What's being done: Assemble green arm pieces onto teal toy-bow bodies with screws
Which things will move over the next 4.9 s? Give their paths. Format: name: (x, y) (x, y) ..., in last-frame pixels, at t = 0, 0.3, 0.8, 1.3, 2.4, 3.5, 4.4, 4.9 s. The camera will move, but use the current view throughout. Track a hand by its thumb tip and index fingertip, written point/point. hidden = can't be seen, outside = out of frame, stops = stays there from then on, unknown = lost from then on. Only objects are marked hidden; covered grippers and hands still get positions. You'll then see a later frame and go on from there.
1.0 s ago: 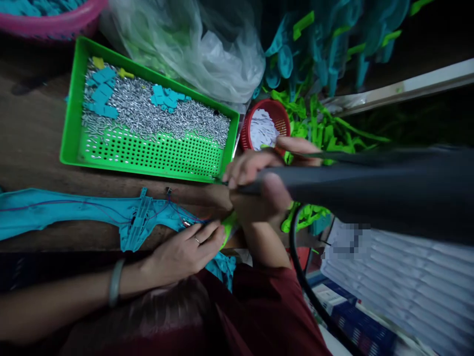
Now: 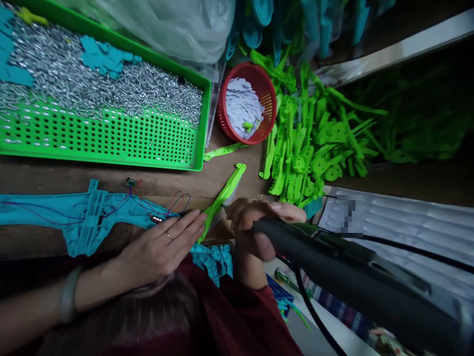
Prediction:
grey electric screwdriver: (355, 277) (341, 266) hidden hidden hidden hidden (426, 189) hidden
green arm piece with clear blade: (221, 199) (223, 196) (212, 206) (212, 206) (212, 206) (219, 197) (224, 198) hidden
left hand: (185, 246)/(204, 229) (186, 248)/(204, 229) (121, 151)/(126, 156) unknown
right hand: (256, 234)/(277, 212) (255, 247)/(270, 219) unknown

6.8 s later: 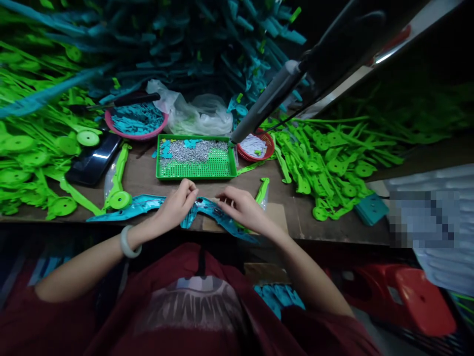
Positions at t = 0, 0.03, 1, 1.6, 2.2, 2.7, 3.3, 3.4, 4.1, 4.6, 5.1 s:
teal bow body with wires: (193, 210) (193, 210) (195, 205) (198, 207) (195, 203) (199, 207) (203, 206) (203, 205) (198, 202) stops
left hand: (196, 192)/(195, 194) (196, 190)/(194, 193) (204, 205)/(203, 195) (204, 203)/(203, 198) (201, 202)/(201, 188) (204, 199)/(205, 192) (206, 196)/(204, 198) (204, 196)/(204, 198) (206, 210)/(205, 200) (203, 210)/(206, 206) (200, 212)/(204, 208)
right hand: (215, 201)/(214, 198) (215, 205)/(215, 200) (207, 192)/(206, 191) (212, 190)/(202, 190) (208, 198)/(203, 193) (206, 195)/(203, 190) (216, 189)/(212, 189) (214, 191)/(213, 191) (213, 191)/(213, 194) (213, 190)/(212, 194) (208, 194)/(208, 198)

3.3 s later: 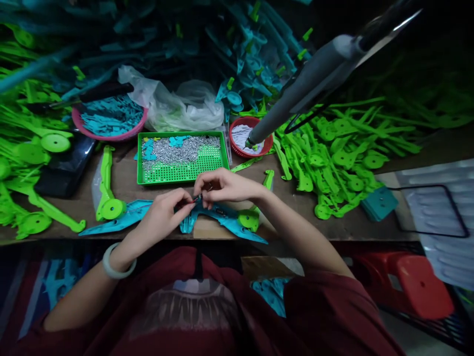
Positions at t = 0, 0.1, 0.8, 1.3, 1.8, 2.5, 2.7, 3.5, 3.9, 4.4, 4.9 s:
teal bow body with wires: (191, 215) (191, 213) (184, 209) (185, 206) (185, 207) (185, 206) (186, 204) (185, 207) stops
left hand: (192, 204)/(191, 207) (191, 204)/(191, 207) (194, 220)/(193, 209) (192, 218)/(195, 213) (188, 221)/(193, 216) (189, 216)/(191, 206) (189, 216)/(194, 207) (190, 225)/(194, 215) (191, 226)/(196, 219) (193, 223)/(193, 214) (192, 225)/(193, 216)
right hand: (201, 200)/(197, 198) (200, 200)/(199, 201) (201, 198)/(200, 202) (202, 196)/(200, 200) (196, 201)/(197, 204) (199, 203)/(197, 207) (199, 202)/(198, 206) (204, 209)/(203, 210) (203, 210)/(201, 210) (202, 209)/(201, 212) (211, 211)/(208, 210)

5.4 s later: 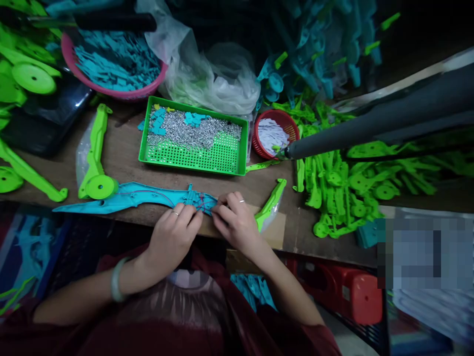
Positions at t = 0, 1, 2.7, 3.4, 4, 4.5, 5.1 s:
teal bow body with wires: (190, 199) (188, 199) (160, 203) hidden hidden (177, 203) (192, 235)
left hand: (195, 219)/(201, 214) (193, 214)/(196, 216) (199, 233)/(207, 226) unknown
right hand: (214, 211)/(212, 214) (206, 216)/(198, 206) unknown

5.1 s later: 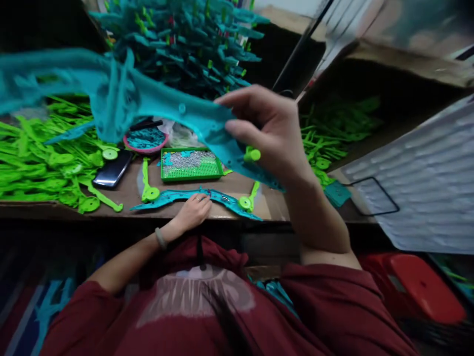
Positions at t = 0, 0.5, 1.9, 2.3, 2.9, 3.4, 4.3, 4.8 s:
teal bow body with wires: (200, 196) (224, 176) hidden (202, 204) (203, 207) (203, 207) (197, 207) (202, 195)
teal bow cover shell: (118, 97) (189, 132) (180, 166) (187, 186) (194, 194) (198, 192) (192, 196) (201, 190)
left hand: (208, 207)/(210, 205) (168, 198)/(162, 189) unknown
right hand: (228, 122)/(215, 106) (242, 142)/(233, 135) (162, 171)/(160, 148) (182, 190)/(175, 179) (184, 195)/(174, 187) (188, 194)/(179, 185) (183, 203)/(176, 193) (258, 212)/(262, 206)

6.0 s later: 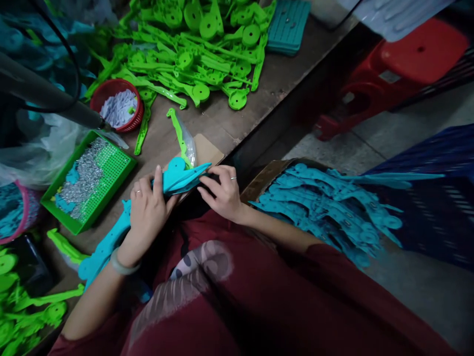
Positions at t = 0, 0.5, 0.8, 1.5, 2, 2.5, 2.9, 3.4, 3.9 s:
teal bow body with wires: (130, 221) (128, 219) (130, 217) (128, 217) (127, 226) (130, 219) (131, 217) (126, 214) (123, 205)
teal bow cover shell: (127, 214) (126, 212) (127, 210) (125, 210) (123, 218) (128, 212) (127, 211) (123, 209) (120, 199)
left hand: (178, 193)/(157, 167) (175, 195)/(155, 169) (166, 194)/(155, 175) (172, 197)/(152, 183) (178, 200)/(167, 172) (173, 191)/(163, 166) (178, 192)/(162, 165) (174, 196)/(163, 169) (177, 194)/(168, 172)
right hand: (200, 188)/(197, 180) (197, 189)/(192, 184) (195, 189)/(190, 184) (195, 190)/(189, 185) (215, 168)/(207, 164) (192, 190)/(186, 185) (191, 190)/(187, 186) (207, 160)/(200, 156) (195, 170)/(185, 162)

